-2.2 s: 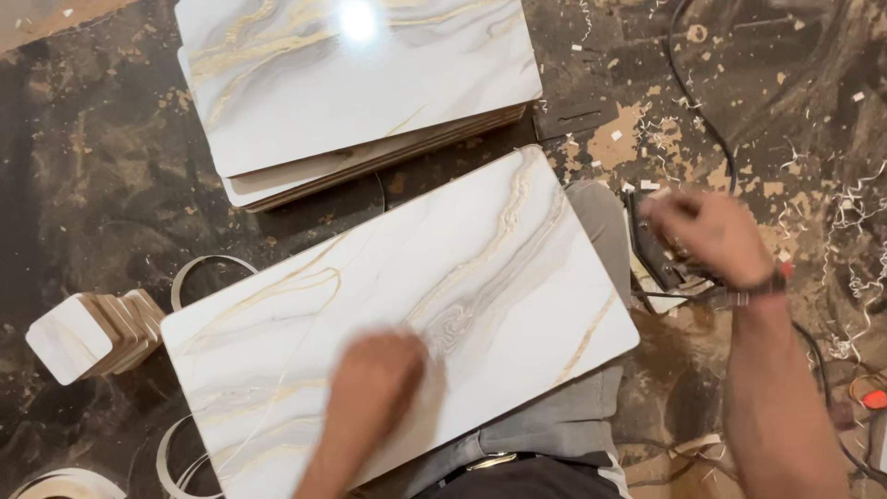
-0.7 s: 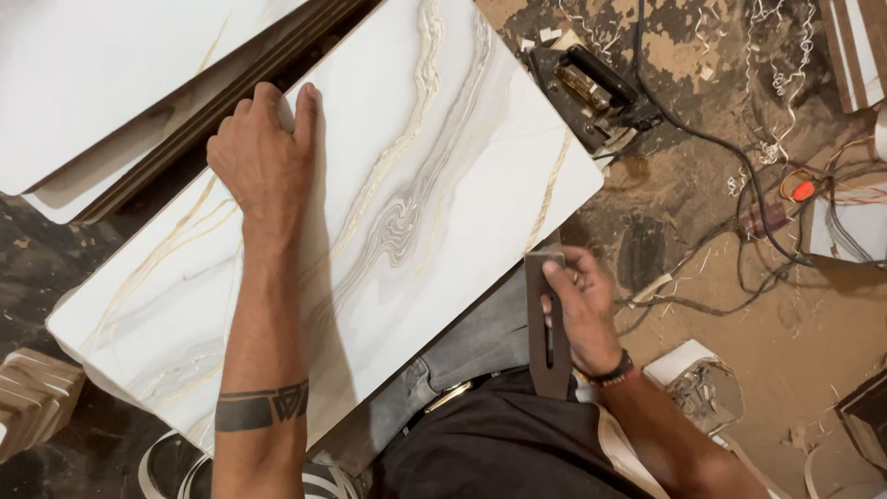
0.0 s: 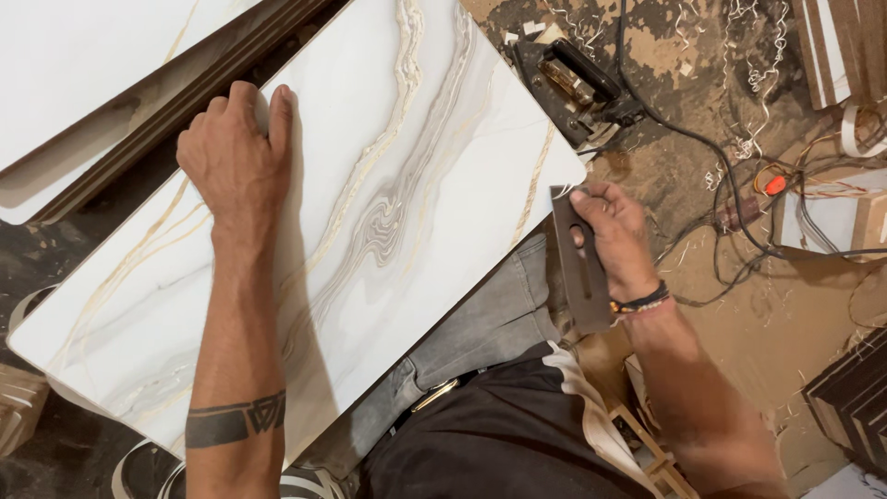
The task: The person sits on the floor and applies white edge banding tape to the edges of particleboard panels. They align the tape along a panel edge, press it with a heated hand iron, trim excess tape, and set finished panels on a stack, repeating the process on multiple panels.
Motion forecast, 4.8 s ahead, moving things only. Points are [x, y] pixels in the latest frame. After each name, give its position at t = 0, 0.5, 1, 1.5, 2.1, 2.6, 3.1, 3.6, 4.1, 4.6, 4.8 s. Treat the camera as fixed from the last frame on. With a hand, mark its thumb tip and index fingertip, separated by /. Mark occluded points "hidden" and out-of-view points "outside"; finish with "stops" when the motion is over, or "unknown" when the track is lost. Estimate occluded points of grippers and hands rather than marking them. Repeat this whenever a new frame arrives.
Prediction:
white marble-pattern panel: [319, 229] [319, 233] [319, 246] [315, 252] [313, 272] [309, 275] [310, 276] [319, 267] [302, 276] [262, 293] [253, 311]
flat metal scraper blade: [581, 261] [628, 232] [651, 265] [645, 214] [600, 179] [589, 109] outside outside [102, 65] outside outside
left hand: [290, 85]/[259, 114] [292, 83]/[260, 117] [316, 102]/[286, 126] [318, 101]/[287, 125] [361, 127]/[329, 139] [365, 124]/[337, 136] [367, 124]/[340, 135] [62, 295]/outside [94, 303]/[70, 324] [91, 301]/[68, 315] [69, 308]/[35, 317]
right hand: [577, 196]/[578, 191] [582, 179]/[586, 179] [602, 218]/[599, 209] [596, 178]/[594, 176] [553, 145]/[555, 150] [543, 75]/[540, 76] [509, 48]/[504, 39] [528, 40]/[517, 34] [120, 156]/[122, 170] outside outside/[7, 255]

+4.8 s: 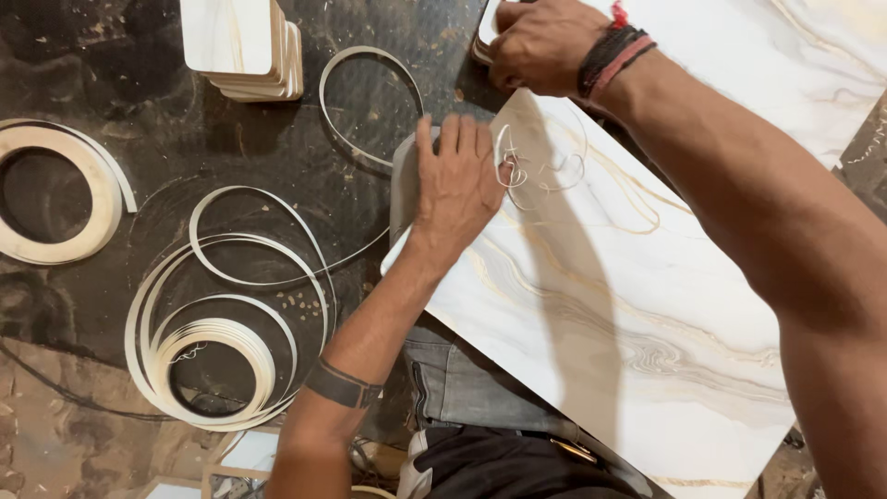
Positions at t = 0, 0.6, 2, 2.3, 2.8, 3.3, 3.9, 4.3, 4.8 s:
white marble-pattern panel: [610, 305] [611, 304] [559, 209] [507, 148] [606, 189] [630, 327] [612, 307] [597, 306] [595, 305]
flat metal scraper blade: [534, 62] [426, 105] [622, 438] [560, 280] [859, 183] [778, 343] [795, 408] [831, 334] [857, 305]
left hand: [513, 157]/[482, 130] [554, 294]/[546, 248] [591, 77]/[515, 84] [427, 58]/[382, 86] [524, 288]/[490, 279] [634, 401]/[625, 384] [645, 221]/[634, 190] [639, 218]/[622, 190] [638, 217]/[620, 193]
right hand: [511, 77]/[505, 81] [427, 194]/[429, 199] [619, 385]/[579, 368] [566, 231]/[548, 223] [730, 144]/[741, 131] [743, 294]/[740, 268] [806, 366]/[788, 358] [819, 284]/[817, 276] [830, 256]/[827, 245]

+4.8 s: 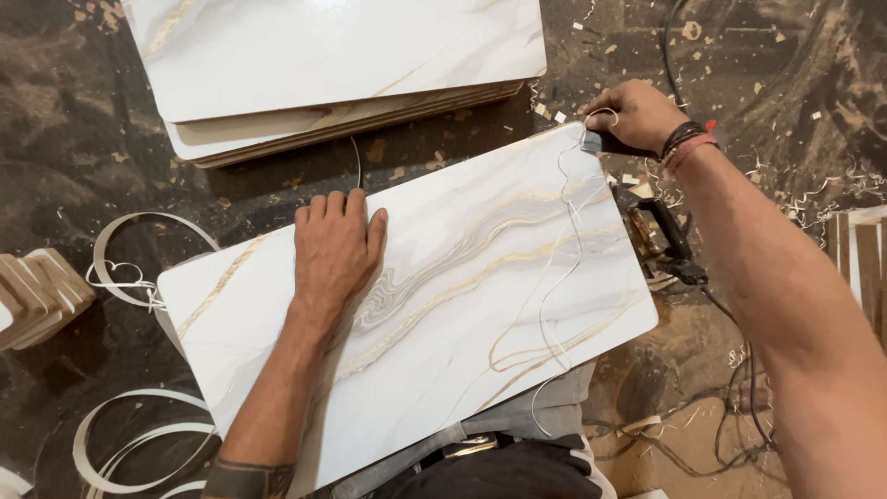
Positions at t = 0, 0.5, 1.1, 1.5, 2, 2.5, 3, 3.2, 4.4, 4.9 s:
white marble-pattern panel: [409, 308] [411, 308] [410, 309] [413, 307] [418, 305] [399, 307] [464, 271] [481, 222] [797, 123] [797, 123]
flat metal scraper blade: [631, 143] [633, 127] [637, 140] [605, 122] [553, 87] [681, 261] outside outside [878, 167] [756, 256]
white edge banding strip: [132, 218] [132, 218] [132, 218] [132, 218] [132, 218] [132, 218] [132, 218] [132, 218] [132, 218] [166, 211]
left hand: [384, 213]/[361, 202] [383, 212]/[361, 204] [386, 214]/[364, 203] [385, 213]/[363, 209] [381, 214]/[360, 198] [175, 348]/[166, 344] [196, 139]/[191, 126] [247, 42]/[240, 30] [359, 274]/[350, 262] [370, 225]/[352, 209]
right hand: [580, 119]/[577, 109] [578, 120]/[575, 113] [593, 117]/[588, 110] [569, 115]/[555, 118] [536, 42]/[513, 44] [620, 242]/[622, 238] [698, 301]/[649, 279] [772, 351]/[713, 317] [747, 102]/[715, 115] [654, 245]/[626, 258]

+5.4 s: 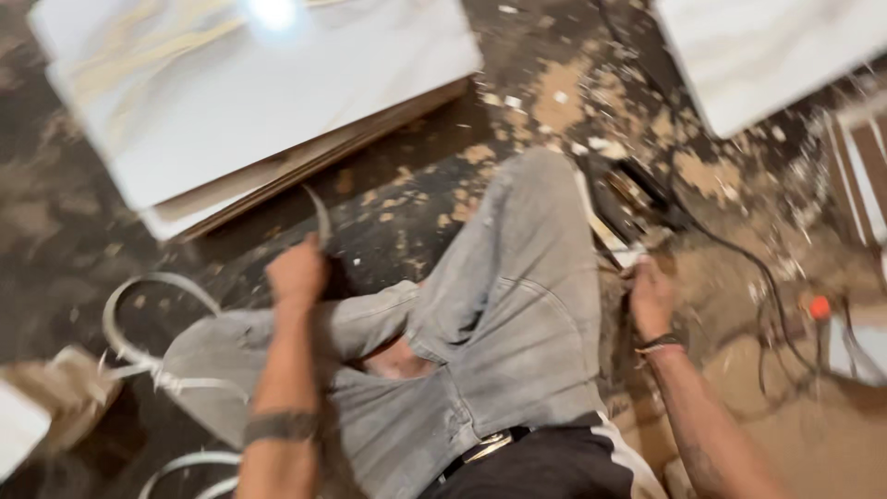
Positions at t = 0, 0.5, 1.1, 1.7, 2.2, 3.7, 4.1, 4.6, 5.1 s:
white marble-pattern panel: [256, 69] [256, 69] [262, 35] [264, 68] [396, 150] [504, 135] [495, 132] [519, 123] [508, 127]
flat metal scraper blade: [610, 249] [592, 241] [592, 241] [592, 241] hidden hidden hidden hidden hidden
white edge banding strip: [146, 280] [128, 263] [176, 309] [170, 313] [170, 318] [162, 333] [158, 335] [172, 331] [169, 333]
left hand: [316, 242]/[318, 236] [232, 315]/[217, 294] [284, 380]/[269, 374] [280, 377]/[266, 372] [279, 382]/[264, 377] [355, 239]/[345, 214] [377, 220]/[362, 195] [380, 222]/[372, 210] [370, 228]/[363, 213]
right hand: [640, 247]/[623, 265] [602, 265]/[606, 265] [400, 135]/[413, 38] [334, 165]/[282, 124] [557, 103]/[526, 88] [434, 201]/[418, 170] [420, 189]/[406, 171] [432, 188]/[420, 164] [411, 203]/[397, 182]

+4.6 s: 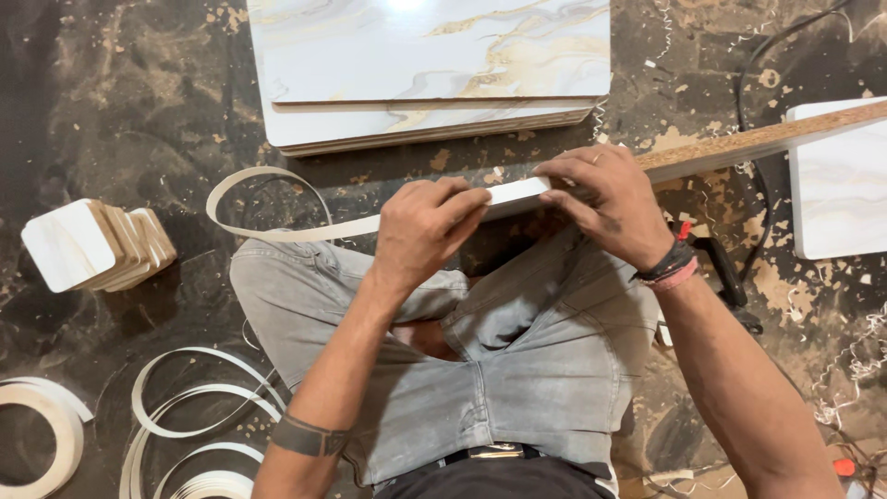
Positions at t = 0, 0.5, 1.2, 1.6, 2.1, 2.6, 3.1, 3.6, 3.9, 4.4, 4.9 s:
white marble-pattern panel: [665, 166] [653, 166] [676, 168] [680, 169] [604, 188] [647, 177] [623, 185] [619, 198] [621, 197] [629, 196] [640, 187]
white edge banding strip: [249, 231] [245, 232] [269, 227] [241, 236] [228, 242] [218, 237] [334, 238] [380, 245] [379, 245] [382, 246] [366, 244]
electric hand iron: [718, 280] [718, 280] [718, 280] [715, 289] [699, 222] [526, 189] [473, 198] [435, 214] [434, 209] [434, 208] [532, 190]
left hand: [485, 208]/[484, 194] [474, 209]/[475, 193] [480, 212]/[476, 202] [481, 208]/[476, 200] [482, 206]/[477, 197] [477, 207]/[471, 194] [469, 204]/[462, 192] [476, 204]/[471, 188] [473, 204]/[472, 190] [475, 208]/[472, 190] [467, 220]/[441, 187]
right hand: [542, 196]/[540, 170] [517, 202]/[512, 178] [756, 210]/[762, 208] [730, 235]/[727, 256] [761, 160]/[752, 195] [527, 111]/[567, 125] [474, 130]/[519, 122] [420, 184]/[458, 152] [416, 184]/[453, 152] [414, 183]/[451, 152] [525, 149]/[571, 135]

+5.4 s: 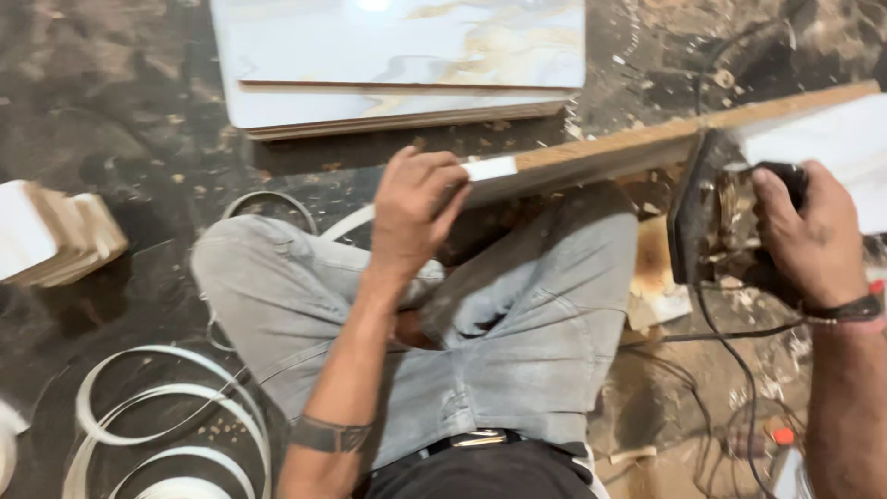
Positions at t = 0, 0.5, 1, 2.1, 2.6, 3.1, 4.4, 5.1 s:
white marble-pattern panel: [638, 152] [670, 159] [631, 160] [648, 158] [637, 151] [629, 148] [644, 80] [703, 98]
white edge banding strip: [349, 222] [367, 223] [356, 222] [388, 210] [384, 204] [379, 220] outside outside
electric hand iron: [735, 222] [664, 258] [659, 266] stops
left hand: [468, 187]/[462, 174] [482, 202]/[470, 181] [489, 196]/[472, 182] [607, 140]/[575, 68] [622, 111]/[573, 40] [518, 160]/[485, 87] [429, 38]/outside [883, 27]/outside
right hand: [746, 168]/[759, 185] [659, 223]/[662, 215] [587, 187]/[599, 164] [581, 181]/[597, 146] [574, 171]/[591, 140] [568, 168]/[593, 138] outside [713, 172]/[720, 170]

